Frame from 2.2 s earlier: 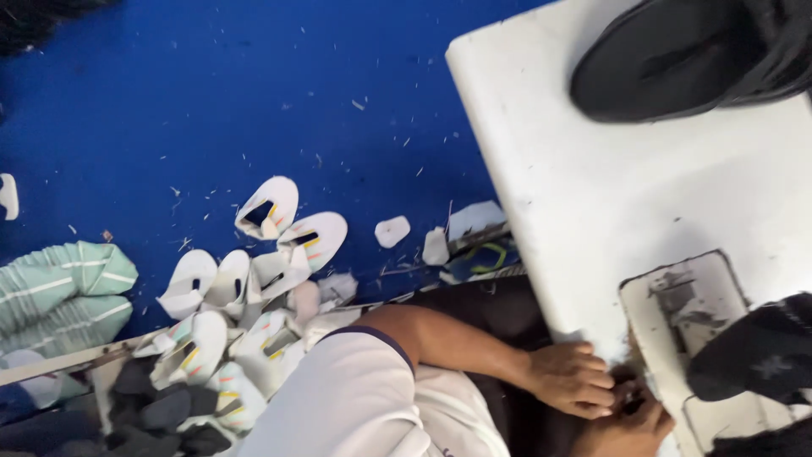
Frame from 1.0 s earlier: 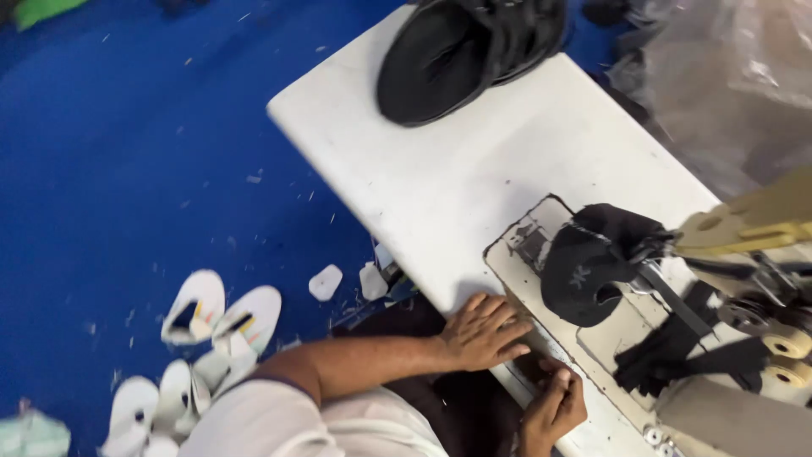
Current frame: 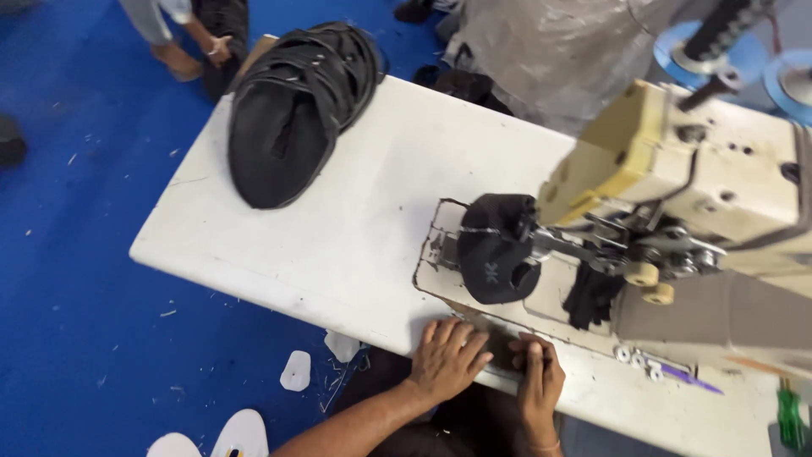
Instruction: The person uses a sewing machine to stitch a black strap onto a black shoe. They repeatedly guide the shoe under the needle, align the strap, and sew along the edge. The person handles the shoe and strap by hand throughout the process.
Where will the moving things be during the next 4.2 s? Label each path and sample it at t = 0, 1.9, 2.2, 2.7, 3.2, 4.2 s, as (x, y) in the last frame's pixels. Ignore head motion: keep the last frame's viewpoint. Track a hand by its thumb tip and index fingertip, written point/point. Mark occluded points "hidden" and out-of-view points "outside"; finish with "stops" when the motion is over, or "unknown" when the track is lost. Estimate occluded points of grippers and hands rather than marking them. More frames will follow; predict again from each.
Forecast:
black mesh shoe upper with strap: (497, 248) (499, 250) (501, 260) (495, 242) (485, 212) (480, 245)
left hand: (489, 357)/(482, 334) (499, 228)/(503, 211) (493, 289)/(483, 257) (498, 264)/(487, 229) (504, 269)/(481, 225) (478, 270)/(470, 266)
right hand: (536, 343)/(524, 335) outside/(781, 449) (521, 312)/(546, 277) (530, 286)/(531, 254) (553, 284)/(551, 257) (727, 392)/(767, 403)

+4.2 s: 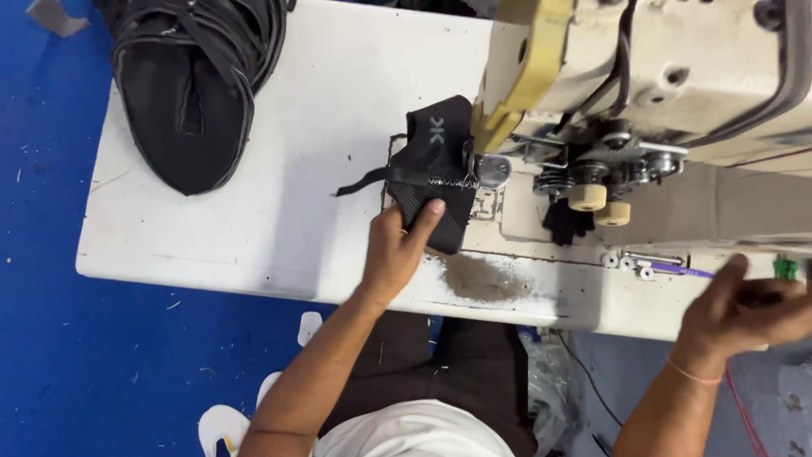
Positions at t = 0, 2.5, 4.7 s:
black mesh shoe upper with strap: (435, 171) (427, 152) (482, 188)
left hand: (435, 200)/(431, 196) (429, 137)/(395, 119) (456, 169)/(445, 172)

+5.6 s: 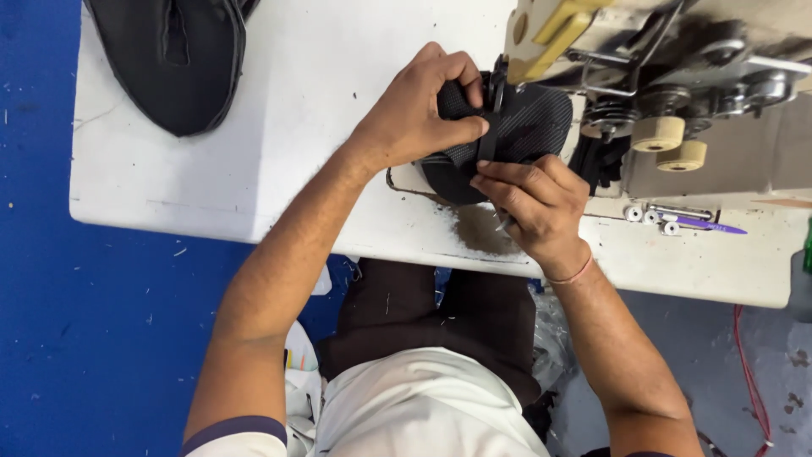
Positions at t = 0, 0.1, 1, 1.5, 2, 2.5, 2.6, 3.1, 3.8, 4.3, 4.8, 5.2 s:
black mesh shoe upper with strap: (501, 133) (499, 132) (450, 138) (482, 117) (485, 127) (463, 126) (461, 126) (463, 119) (448, 73) (429, 90) stops
black mesh shoe upper with strap: (171, 57) (171, 57) (171, 57) (171, 57) (171, 57) (171, 57) (171, 57) (171, 57) (171, 57) (165, 72) (123, 76) (336, 261)
small metal thread snips: (504, 222) (505, 221) (490, 186) (538, 154) (534, 225) hidden hidden hidden hidden hidden hidden (434, 274)
left hand: (481, 130)/(467, 108) (480, 133)/(466, 105) (479, 86)/(481, 67) (478, 119)/(462, 119) (465, 157)/(470, 117) (466, 172)/(449, 129) (464, 166)/(447, 121) (461, 156)/(453, 112) (407, 122)/(402, 82) outside outside (381, 275)/(376, 256)
right hand: (486, 189)/(477, 177) (484, 185)/(476, 175) (481, 155)/(480, 137) (521, 140)/(521, 111) (490, 200)/(512, 170) (509, 186)/(489, 154) (505, 187)/(485, 157) (509, 172)/(489, 145) (583, 196)/(570, 175) (559, 223)/(541, 205) (503, 228)/(494, 214) (401, 293)/(399, 236)

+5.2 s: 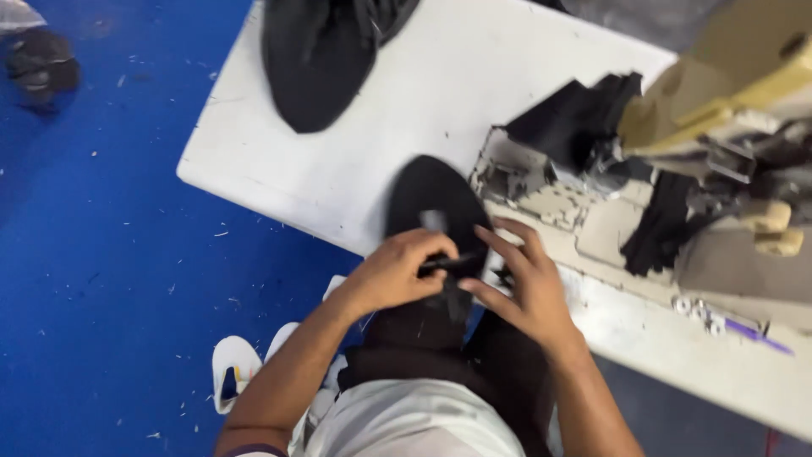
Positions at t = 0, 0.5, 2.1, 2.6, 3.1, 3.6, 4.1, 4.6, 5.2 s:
black mesh shoe upper with strap: (438, 228) (479, 243) (577, 166) (561, 171) (583, 172) (588, 179) (571, 166) (564, 160) (564, 157)
small metal thread snips: (504, 275) (524, 276) hidden hidden hidden (553, 272) (539, 263) (547, 252) (547, 256)
left hand: (442, 267)/(444, 248) (464, 270)/(460, 254) (564, 172)/(561, 90) (625, 75)/(613, 48) (567, 108)/(573, 46) (546, 168)/(556, 153) (552, 189)/(547, 149) (543, 165)/(559, 131) (550, 168)/(565, 123)
right hand: (466, 284)/(481, 232) (487, 274)/(492, 254) (638, 186)/(644, 183) (633, 169)/(623, 142) (652, 230)/(649, 182) (565, 237)/(555, 215) (534, 241)/(528, 209) (541, 230)/(540, 195) (544, 233)/(538, 200)

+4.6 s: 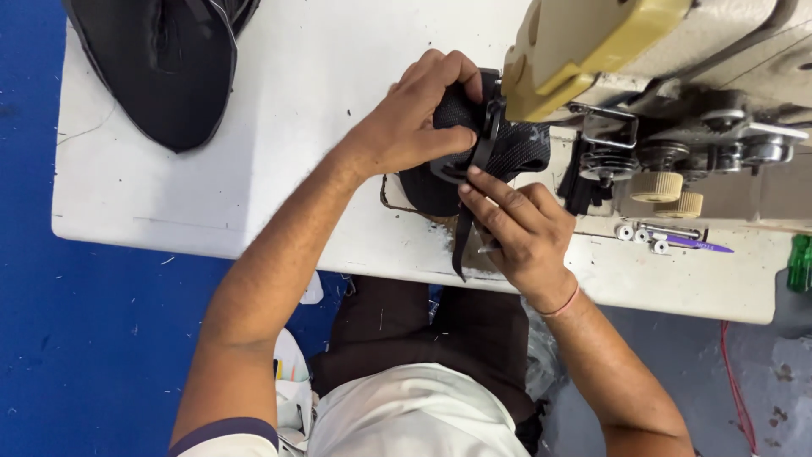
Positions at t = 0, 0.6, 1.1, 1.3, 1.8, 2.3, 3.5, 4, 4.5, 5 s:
black mesh shoe upper with strap: (476, 150) (475, 146) (467, 135) (461, 136) (453, 142) (485, 139) (473, 165) (467, 128) (455, 119) (462, 146)
small metal thread snips: (487, 248) (488, 250) (486, 245) (496, 224) (507, 218) (518, 211) (501, 238) (524, 201) hidden hidden
left hand: (463, 148)/(471, 106) (472, 148)/(474, 96) (470, 145)/(469, 93) (465, 128)/(463, 74) (487, 114)/(483, 91) (476, 134)/(452, 137) (446, 185)/(431, 149) (454, 157)/(435, 114) (469, 229)/(419, 183) (474, 180)/(464, 177)
right hand: (477, 222)/(463, 189) (481, 224)/(464, 193) (477, 218)/(464, 184) (485, 198)/(468, 169) (522, 211)/(506, 180) (490, 180)/(516, 141) (496, 223)/(494, 173) (518, 180)/(513, 140) (598, 224)/(599, 216) (773, 266)/outside

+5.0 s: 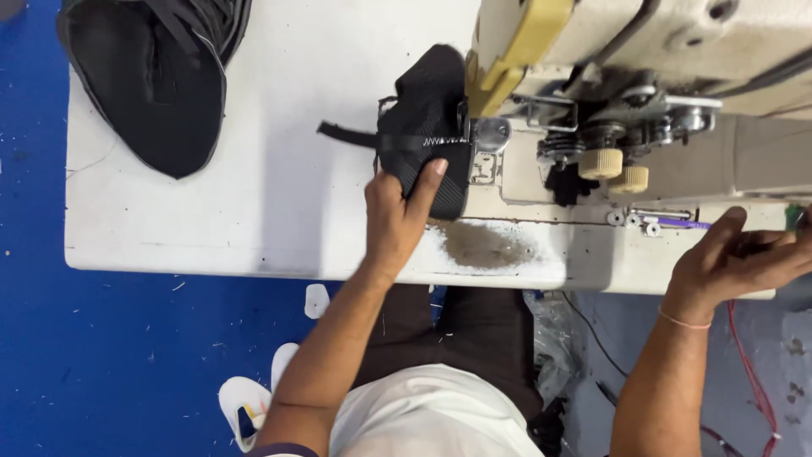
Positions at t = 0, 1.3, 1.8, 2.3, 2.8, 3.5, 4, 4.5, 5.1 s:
black mesh shoe upper with strap: (428, 137) (415, 142) (410, 138) (414, 122) (418, 118) (454, 161) (463, 156) (461, 159) (457, 144)
small metal thread snips: hidden (507, 158) (504, 143) hidden hidden hidden (474, 245) (468, 242) (461, 228)
left hand: (444, 167)/(437, 167) (403, 170)/(381, 169) (399, 150)/(370, 168) (401, 120)/(378, 137) (416, 83)/(385, 77) (444, 153)/(439, 89) (446, 153)/(436, 134) (445, 152)/(441, 138) (451, 148)/(432, 130)
right hand: (745, 219)/(807, 216) (463, 154)/(476, 163) (457, 155)/(493, 130) unknown

